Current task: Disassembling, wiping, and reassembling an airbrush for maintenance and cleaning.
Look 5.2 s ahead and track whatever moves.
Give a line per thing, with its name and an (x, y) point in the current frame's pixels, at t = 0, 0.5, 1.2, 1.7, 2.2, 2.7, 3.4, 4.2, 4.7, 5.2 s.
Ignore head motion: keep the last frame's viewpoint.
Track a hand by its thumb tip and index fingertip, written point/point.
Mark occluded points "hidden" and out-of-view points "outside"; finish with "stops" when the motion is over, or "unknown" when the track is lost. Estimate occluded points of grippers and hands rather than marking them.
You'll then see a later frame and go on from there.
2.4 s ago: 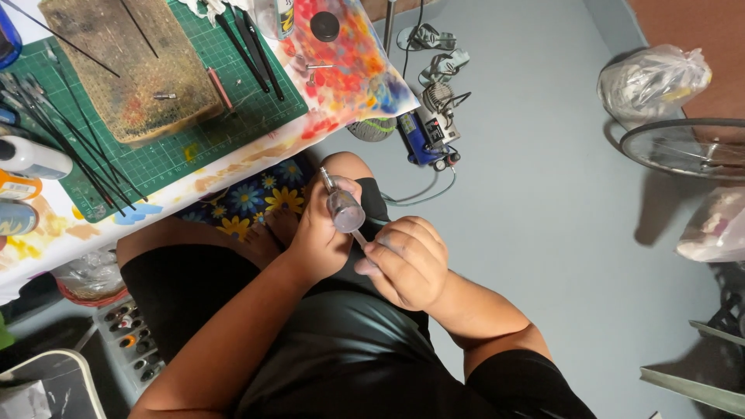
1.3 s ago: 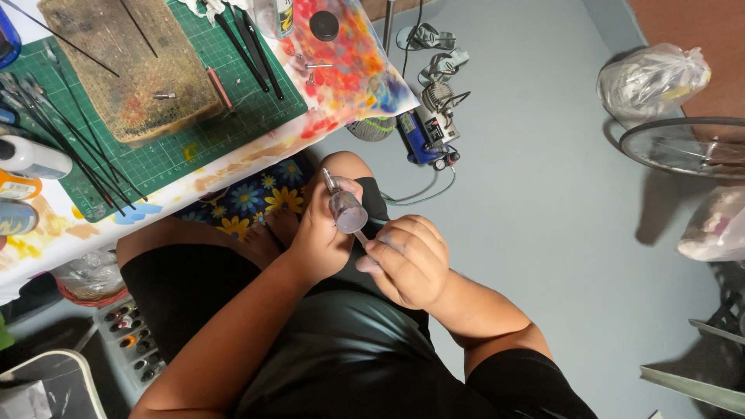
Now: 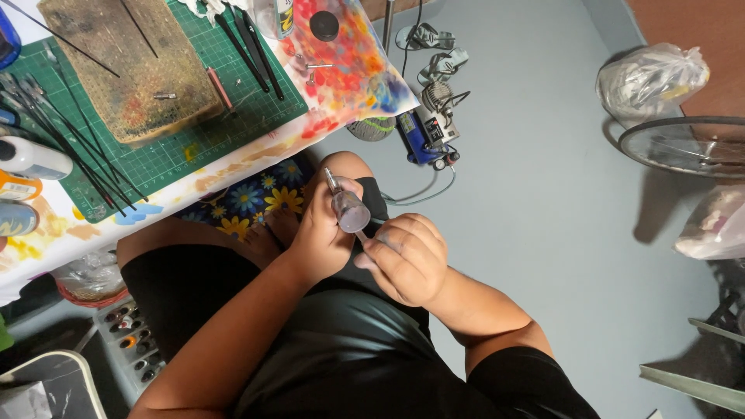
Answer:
silver airbrush with paint cup: (348, 207) (347, 207) (339, 201) (310, 202) (274, 203) (336, 207) (343, 233) (329, 228) (278, 207) (264, 211)
clear plastic pipette: (362, 236) (362, 235) (417, 171) (350, 91) (245, 57) (226, 63) stops
left hand: (355, 204)/(362, 185) (351, 200)/(359, 189) (336, 192)/(345, 192) (324, 204)/(321, 202) (286, 207)/(280, 188) (354, 213)/(358, 186) (348, 232)/(354, 225) (338, 225)/(343, 221) (294, 213)/(287, 199) (274, 220)/(272, 208)
right hand: (362, 258)/(364, 244) (364, 254)/(366, 240) (431, 181)/(437, 171) (350, 104)/(363, 94) (254, 72)/(257, 56) (334, 223)/(331, 214) (343, 237)/(330, 214) (345, 231)/(338, 209) (372, 166)/(363, 185) (342, 64)/(341, 58)

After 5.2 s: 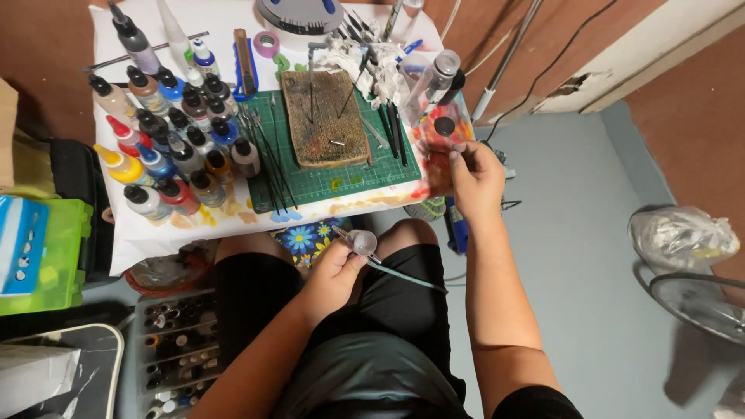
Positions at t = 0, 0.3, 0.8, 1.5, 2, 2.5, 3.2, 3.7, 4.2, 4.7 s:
silver airbrush with paint cup: (360, 244) (359, 245) (358, 244) (354, 242) (351, 237) (350, 229) (365, 253) (404, 252) (441, 255) (433, 253)
black tweezers: (393, 128) (393, 128) hidden hidden hidden hidden (403, 113) (481, 253) (480, 285) (479, 283)
crumpled white tissue: hidden hidden hidden hidden hidden hidden (392, 95) (447, 241) (451, 275) (439, 274)
left hand: (366, 254)/(367, 245) (365, 256)/(365, 245) (362, 257)/(363, 245) (360, 254)/(362, 245) (357, 247)/(362, 236) (351, 244)/(362, 233) (368, 255)/(377, 251) (405, 252)/(408, 252) (438, 266)/(441, 265) (431, 262)/(436, 261)
right hand: (456, 154)/(458, 150) (439, 139)/(440, 136) (393, 121)/(400, 124) (408, 138)/(415, 131) (387, 115)/(394, 95) (403, 112)/(411, 103) (401, 118)/(410, 110) (470, 247)/(467, 236) (466, 272)/(462, 274) (451, 275)/(455, 271)

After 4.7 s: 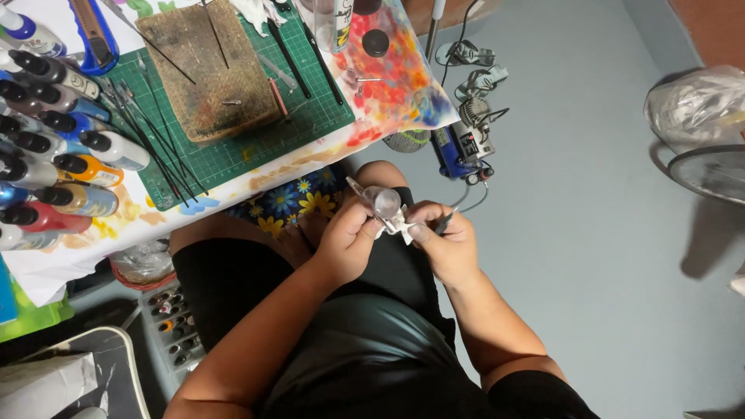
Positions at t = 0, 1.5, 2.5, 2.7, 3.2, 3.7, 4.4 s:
silver airbrush with paint cup: (380, 206) (378, 222) (391, 216) (384, 216) (381, 218) (383, 218) (387, 220)
black tweezers: (442, 226) (438, 235) (409, 243) (405, 245) (477, 213) (460, 266) (441, 256)
crumpled white tissue: (396, 226) (406, 214) (404, 232) (396, 232) (405, 236) stops
left hand: (379, 217)/(386, 214) (386, 220)/(390, 227) (389, 224)/(398, 221) (387, 221)/(393, 216) (393, 227)/(402, 217) (399, 227)/(408, 215) (394, 229)/(402, 219)
right hand: (409, 224)/(413, 218) (408, 235)/(425, 220) (408, 230)/(419, 216) (401, 240)/(414, 220) (483, 223)/(476, 223) (444, 269)/(437, 249) (420, 247)/(418, 242)

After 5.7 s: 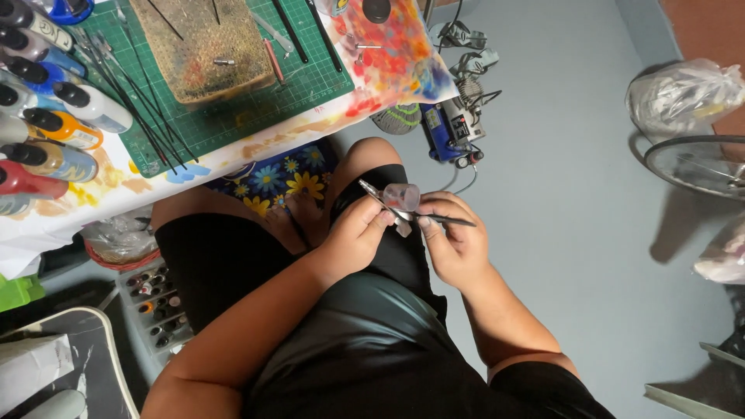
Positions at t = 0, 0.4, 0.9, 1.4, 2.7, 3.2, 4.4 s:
crumpled white tissue: (404, 223) (405, 221) (403, 223) (398, 199) (390, 194) (393, 197) (392, 200)
left hand: (393, 209)/(396, 219) (391, 209)/(391, 225) (388, 214)/(390, 228) (392, 213)/(390, 223) (393, 216)/(386, 231) (391, 222)/(388, 240) (391, 226)/(386, 244)

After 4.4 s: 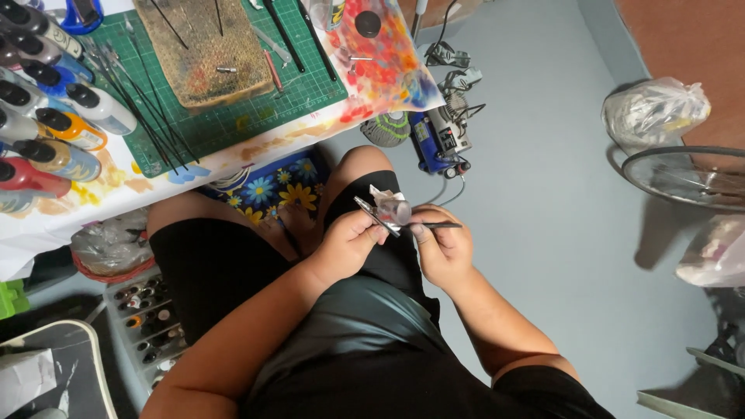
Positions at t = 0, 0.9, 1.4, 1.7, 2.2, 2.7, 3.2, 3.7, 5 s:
silver airbrush with paint cup: (387, 213) (382, 212) (384, 212) (382, 210) (379, 205) (382, 210) (386, 213) (382, 205) (361, 202)
black tweezers: (433, 226) (426, 216) (430, 221) (426, 221) (438, 221) (411, 227) (412, 238) (411, 227) (455, 180)
crumpled white tissue: (385, 198) (377, 197) (379, 194) (377, 194) (377, 190) (384, 194) (392, 199) (390, 194) (429, 148)
left hand: (384, 226)/(379, 243) (381, 222)/(378, 238) (379, 221)/(374, 235) (381, 224)/(375, 237) (380, 219)/(375, 235) (379, 222)/(374, 237) (386, 218)/(393, 220) (376, 215)/(384, 209) (364, 213)/(375, 211)
right hand: (416, 222)/(410, 219) (409, 215)/(406, 215) (411, 219)/(405, 217) (405, 220)/(403, 218) (428, 217)/(415, 215) (395, 221)/(394, 220) (406, 227)/(404, 230) (404, 216)/(401, 216) (444, 170)/(442, 171)

